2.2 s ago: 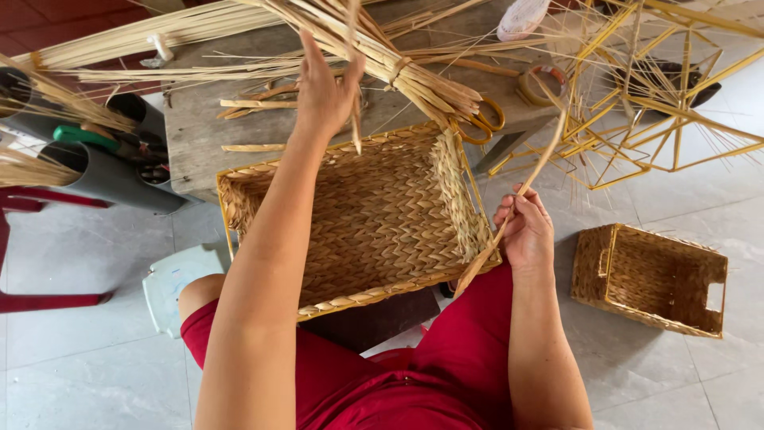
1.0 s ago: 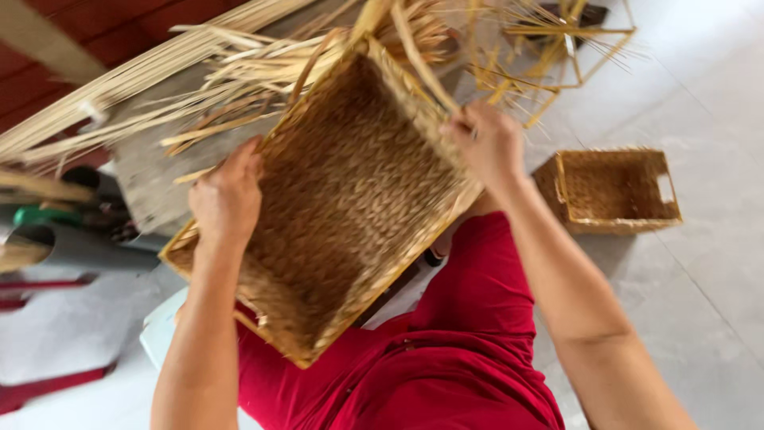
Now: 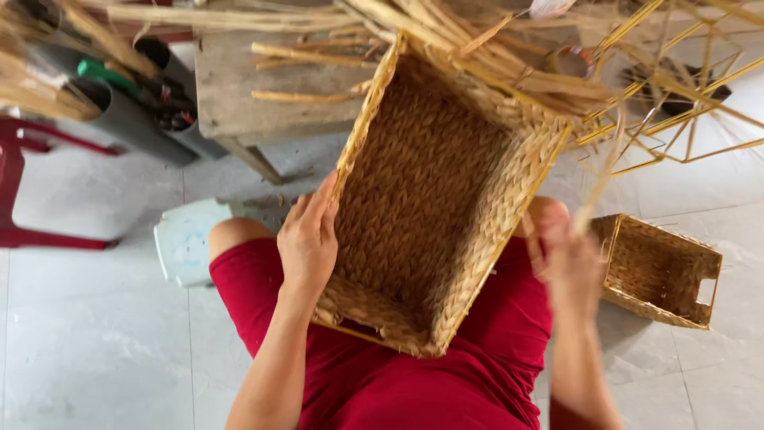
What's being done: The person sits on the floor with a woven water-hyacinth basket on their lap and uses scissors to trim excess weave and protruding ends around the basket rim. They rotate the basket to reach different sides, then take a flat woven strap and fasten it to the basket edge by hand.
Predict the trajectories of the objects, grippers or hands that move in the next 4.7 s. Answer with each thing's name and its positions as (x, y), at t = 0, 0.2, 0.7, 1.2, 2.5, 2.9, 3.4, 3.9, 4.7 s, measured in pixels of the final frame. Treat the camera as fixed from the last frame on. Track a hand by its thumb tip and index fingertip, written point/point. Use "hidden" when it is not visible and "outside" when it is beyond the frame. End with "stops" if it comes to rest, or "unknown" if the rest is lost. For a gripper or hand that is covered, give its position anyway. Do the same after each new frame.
large woven rectangular basket: (436, 197) (423, 188) (393, 184) (398, 203) (402, 221) (405, 219) (402, 219) (408, 224) (403, 211)
long flat water-hyacinth strip: (591, 203) (507, 237) (530, 124) (549, 300) (380, 335) (382, 334) (373, 333) (389, 353) (385, 376)
left hand: (332, 201)/(331, 171) (325, 198)/(326, 167) (300, 204)/(283, 172) (358, 359)/(369, 354) (376, 334)/(375, 319) (377, 336)/(378, 318) (364, 329)/(370, 310) (382, 335)/(386, 316) (374, 329)/(384, 325)
right hand: (561, 221)/(555, 214) (480, 252)/(495, 227) (506, 154)/(509, 130) (587, 362)/(561, 347) (387, 285)/(388, 286) (383, 284)/(383, 286) (381, 286)/(378, 285) (414, 296)/(415, 294) (603, 99)/(600, 114)

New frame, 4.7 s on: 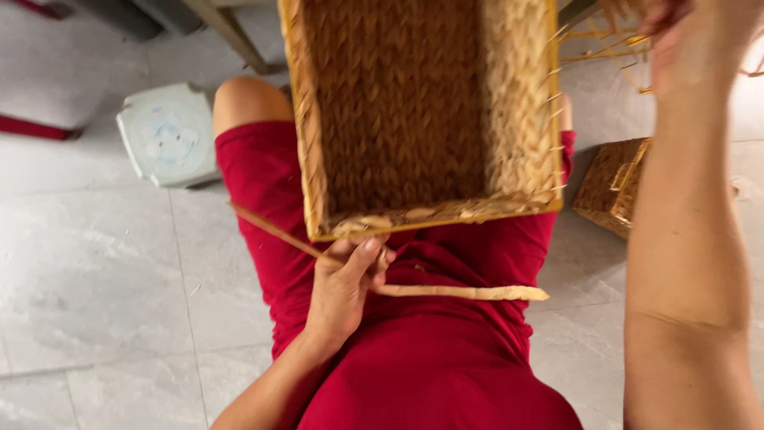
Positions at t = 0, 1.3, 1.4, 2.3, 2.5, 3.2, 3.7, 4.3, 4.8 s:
large woven rectangular basket: (420, 102) (432, 116) (433, 115) (433, 95) (433, 90) (437, 91) (439, 94) (436, 102) (436, 107)
long flat water-hyacinth strip: (382, 289) (380, 308) (380, 304) (396, 280) (397, 280) (401, 284) (398, 286) (366, 274) (367, 276)
yellow-handled scissors: hidden hidden hidden (542, 242) (529, 235) (519, 218) (514, 229) (557, 247) (562, 253)
left hand: (373, 241)/(384, 238) (381, 268)/(383, 270) (381, 263)/(385, 264) (394, 232)/(399, 229) (395, 231)/(402, 232) (401, 236)/(409, 235) (400, 240)/(408, 242) (361, 230)/(357, 225) (349, 227)/(346, 233)

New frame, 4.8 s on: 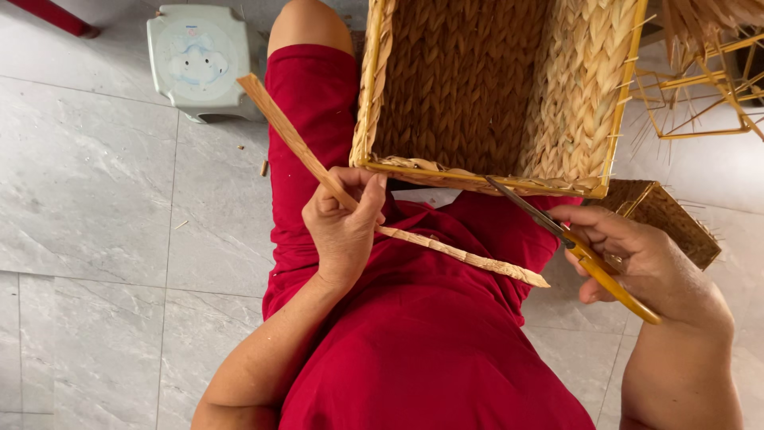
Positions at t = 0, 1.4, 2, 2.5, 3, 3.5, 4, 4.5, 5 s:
large woven rectangular basket: (492, 81) (494, 29) (494, 29) (494, 29) (498, 60) (503, 63) (503, 67) stops
long flat water-hyacinth strip: (384, 231) (331, 236) (410, 244) (569, 265) (511, 274) (467, 281) (462, 279) (453, 261) (414, 200)
yellow-handled scissors: (575, 247) outside outside outside hidden hidden hidden hidden hidden
left hand: (379, 178)/(374, 184) (290, 185)/(310, 169) (385, 202)/(411, 211) (483, 294)/(499, 302) (367, 194)/(371, 173) (386, 174)/(386, 156) (386, 166)/(387, 158) (384, 166)/(375, 148) (386, 170)/(384, 156)
right hand: (579, 300)/(558, 215) outside (704, 127)/(658, 122) (748, 229)/(685, 236) unknown

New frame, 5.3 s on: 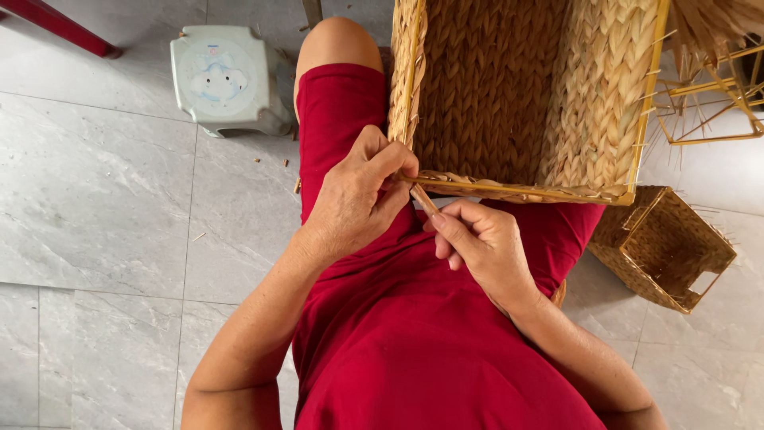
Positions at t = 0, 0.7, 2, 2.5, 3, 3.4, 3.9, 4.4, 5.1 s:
long flat water-hyacinth strip: (427, 205) (426, 194) (474, 270) (478, 269) (482, 257) (489, 250) (437, 228) (492, 240) (472, 292)
left hand: (405, 184)/(408, 172) (402, 177)/(406, 160) (412, 144)/(404, 135) (390, 170)/(394, 162) (396, 166)/(398, 153) (391, 161)/(389, 160) (378, 167)/(377, 164) (371, 167)/(370, 164) (398, 177)/(395, 167)
right hand: (439, 217)/(430, 229) (434, 203)/(423, 214) (449, 198)/(458, 181) (423, 157)/(420, 159) (415, 163)/(425, 166) (441, 158)/(441, 157) (433, 245)/(446, 237) (417, 256)/(423, 244) (394, 302)/(393, 277)

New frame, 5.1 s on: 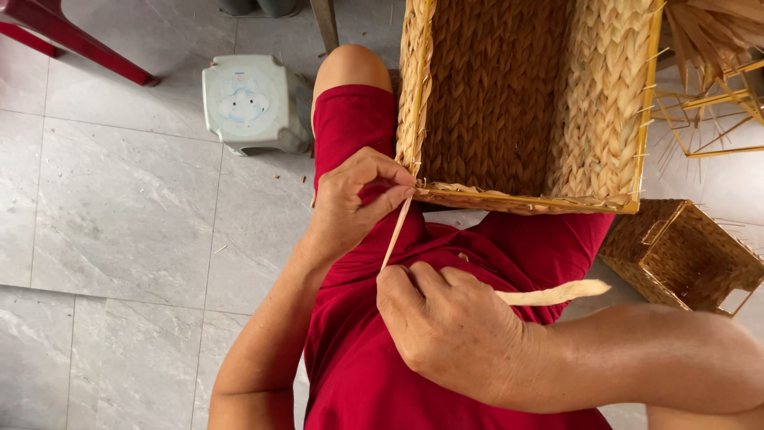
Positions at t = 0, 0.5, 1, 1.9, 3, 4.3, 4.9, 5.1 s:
long flat water-hyacinth strip: (477, 296) (487, 186) (499, 58) (482, 55) (533, 59) (555, 84) (444, 61) (472, 71)
left hand: (408, 189)/(405, 180) (414, 190)/(408, 183) (415, 187)/(415, 182) (415, 199)/(412, 179) (413, 196)/(401, 186) (413, 199)/(403, 195) (405, 192)/(393, 192) (406, 203)/(398, 198)

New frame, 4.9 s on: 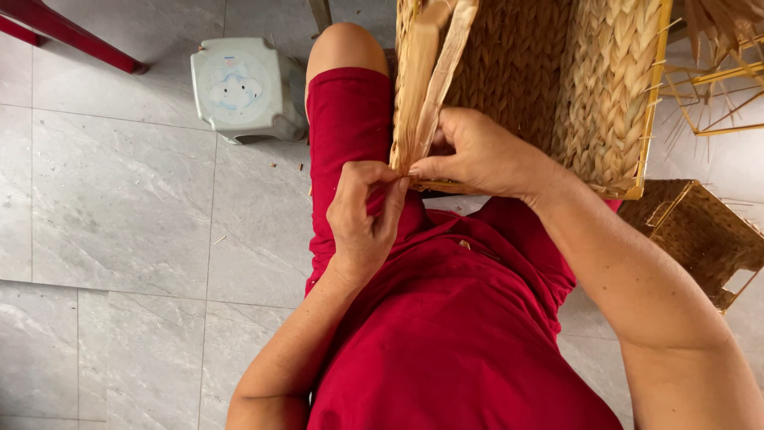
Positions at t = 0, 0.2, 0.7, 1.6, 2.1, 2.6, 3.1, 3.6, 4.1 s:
long flat water-hyacinth strip: (442, 36) (472, 45) (504, 48) (505, 53) (513, 38) (529, 49) (505, 40) stops
left hand: (403, 178)/(390, 177) (404, 188)/(396, 184) (410, 186)/(402, 185) (410, 185)/(402, 185) (408, 186)/(398, 187) (411, 199)/(399, 198) (408, 179)/(401, 168) (402, 176)/(405, 167) (409, 178)/(403, 168)
right hand: (414, 172)/(407, 148) (413, 172)/(403, 146) (413, 170)/(414, 152) (418, 170)/(415, 161) (420, 164)/(409, 160) (428, 159)/(423, 156) (434, 197)/(440, 184) (416, 186)/(413, 186) (416, 252)/(412, 258)

